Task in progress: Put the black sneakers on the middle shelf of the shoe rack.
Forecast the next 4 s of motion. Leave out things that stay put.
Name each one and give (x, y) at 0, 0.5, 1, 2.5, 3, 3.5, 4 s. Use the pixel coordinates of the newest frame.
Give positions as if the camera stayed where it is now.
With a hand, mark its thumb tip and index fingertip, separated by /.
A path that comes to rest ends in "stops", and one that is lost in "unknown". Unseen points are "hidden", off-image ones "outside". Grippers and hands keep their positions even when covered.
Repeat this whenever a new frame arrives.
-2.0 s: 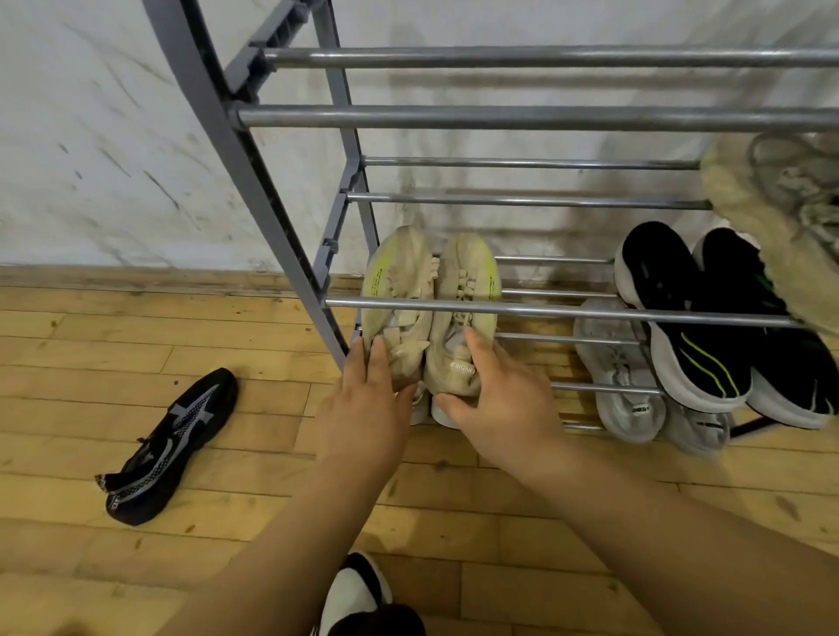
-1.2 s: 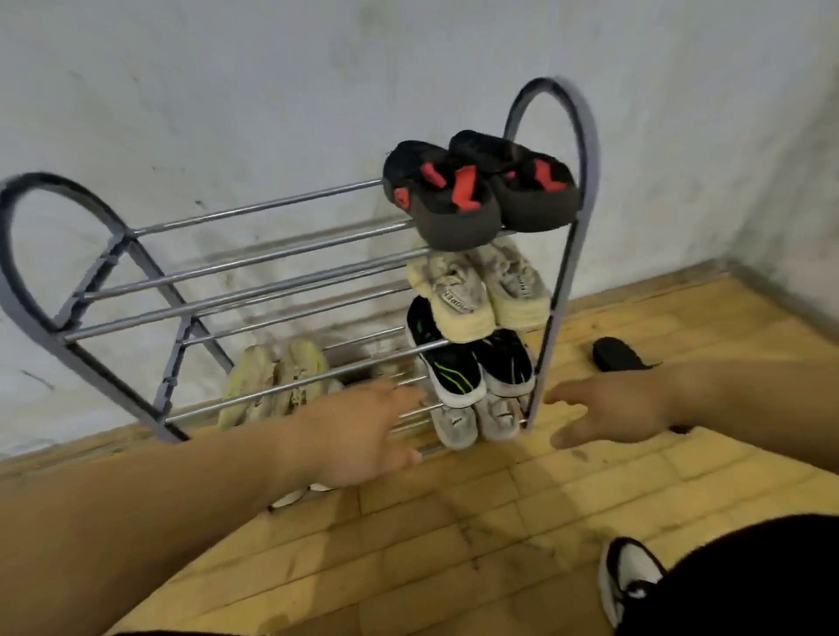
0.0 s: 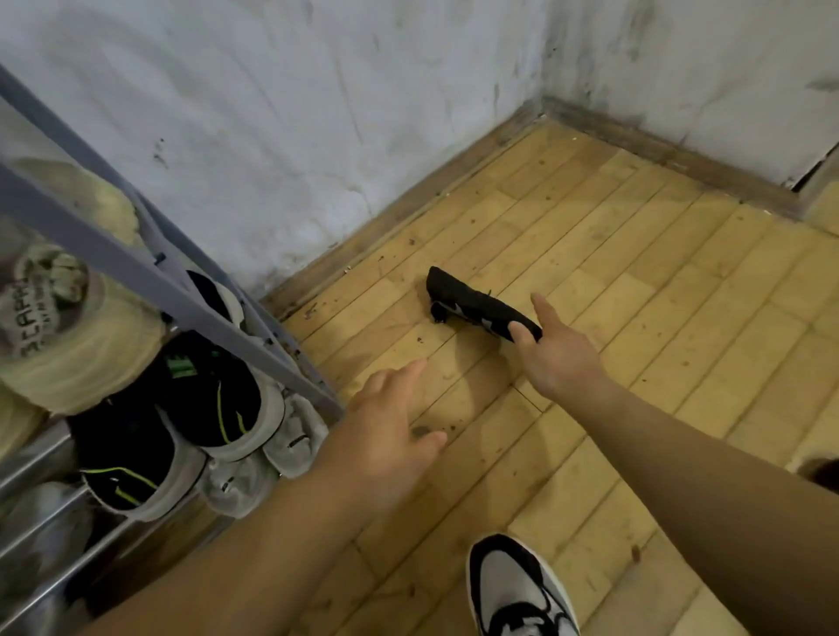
black sneaker with grey mesh pattern: (481, 307) (552, 373) (392, 494) outside outside hidden hidden
left hand: (445, 423)/(422, 348) (502, 468)/(480, 376) outside/(384, 414) unknown
right hand: (519, 320)/(540, 291) (613, 388)/(629, 351) (427, 404)/(407, 364) outside outside unknown

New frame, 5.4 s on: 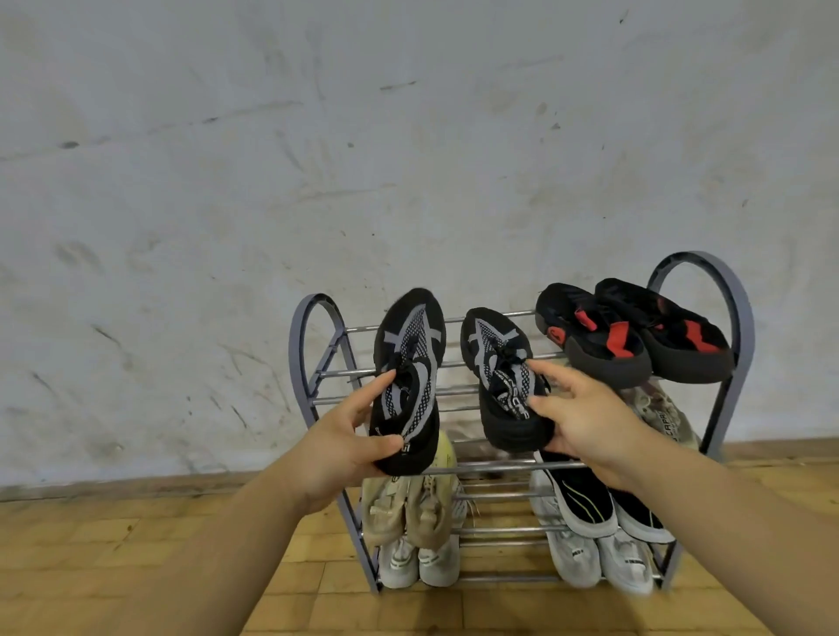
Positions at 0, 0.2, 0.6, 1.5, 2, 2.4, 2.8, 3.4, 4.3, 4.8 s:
black sneaker with grey mesh pattern: (408, 378) (392, 376) (413, 559) (396, 432) (413, 427) (375, 415) (377, 414) (372, 422) (371, 423) (366, 431)
black sneaker with grey mesh pattern: (505, 378) (533, 320) (517, 376) (486, 422) (487, 426) (488, 427) (485, 427) (421, 425) stops
left hand: (405, 445)/(399, 373) (373, 461)/(377, 381) (353, 607)/(404, 534) (388, 477)/(385, 423) (430, 480)/(427, 423) (397, 453)/(387, 421) (386, 466)/(378, 417) (364, 468)/(374, 430) (370, 478)/(368, 425) outside/(111, 607)
right hand: (530, 400)/(523, 360) (553, 365)/(549, 314) (597, 431)/(558, 379) (507, 439)/(502, 406) (481, 467)/(494, 408) (482, 472)/(492, 410) (476, 476)/(487, 408) (399, 468)/(419, 416) (395, 475)/(420, 416) (191, 622)/(222, 537)

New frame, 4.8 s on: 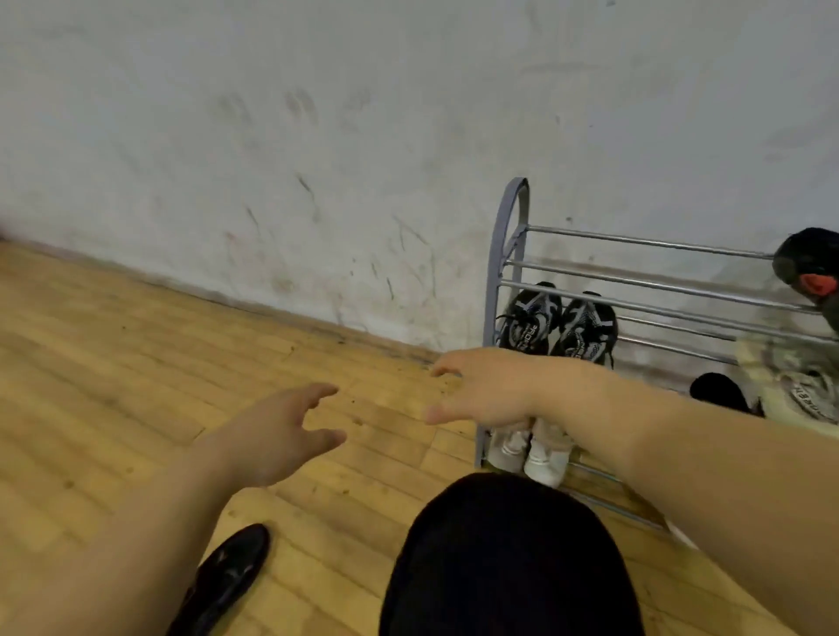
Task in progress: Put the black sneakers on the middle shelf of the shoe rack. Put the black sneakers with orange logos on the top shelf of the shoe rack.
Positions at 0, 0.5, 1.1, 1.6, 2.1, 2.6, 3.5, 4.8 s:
black sneaker with orange logos: (223, 580) (197, 575) (223, 562) (424, 348) outside outside outside (583, 223)
black sneaker with orange logos: hidden hidden hidden hidden hidden outside hidden (712, 233)
left hand: (348, 432)/(339, 382) (203, 623)/(170, 600) (237, 593)/(203, 567) (398, 400)/(406, 323) outside outside outside (584, 266)/(555, 234)
right hand: (417, 409)/(426, 363) (251, 607)/(276, 529) (281, 555)/(294, 491) (507, 351)/(531, 271) outside outside outside (664, 299)/(703, 249)

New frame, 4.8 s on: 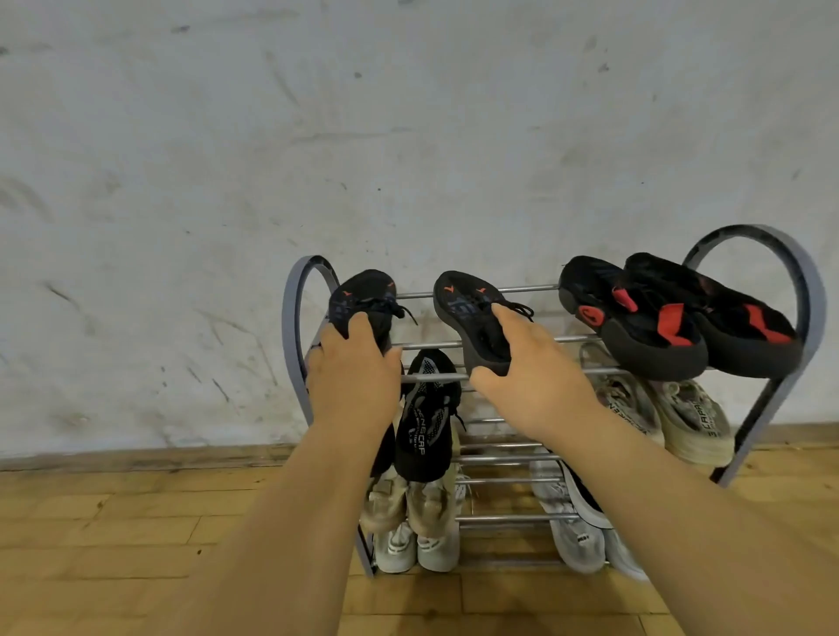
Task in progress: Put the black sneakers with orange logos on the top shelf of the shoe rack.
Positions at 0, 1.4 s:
black sneaker with orange logos: (476, 321) (405, 329)
left hand: (395, 345)/(359, 315) (345, 357)/(319, 325)
right hand: (476, 367)/(497, 304) (397, 369)/(419, 316)

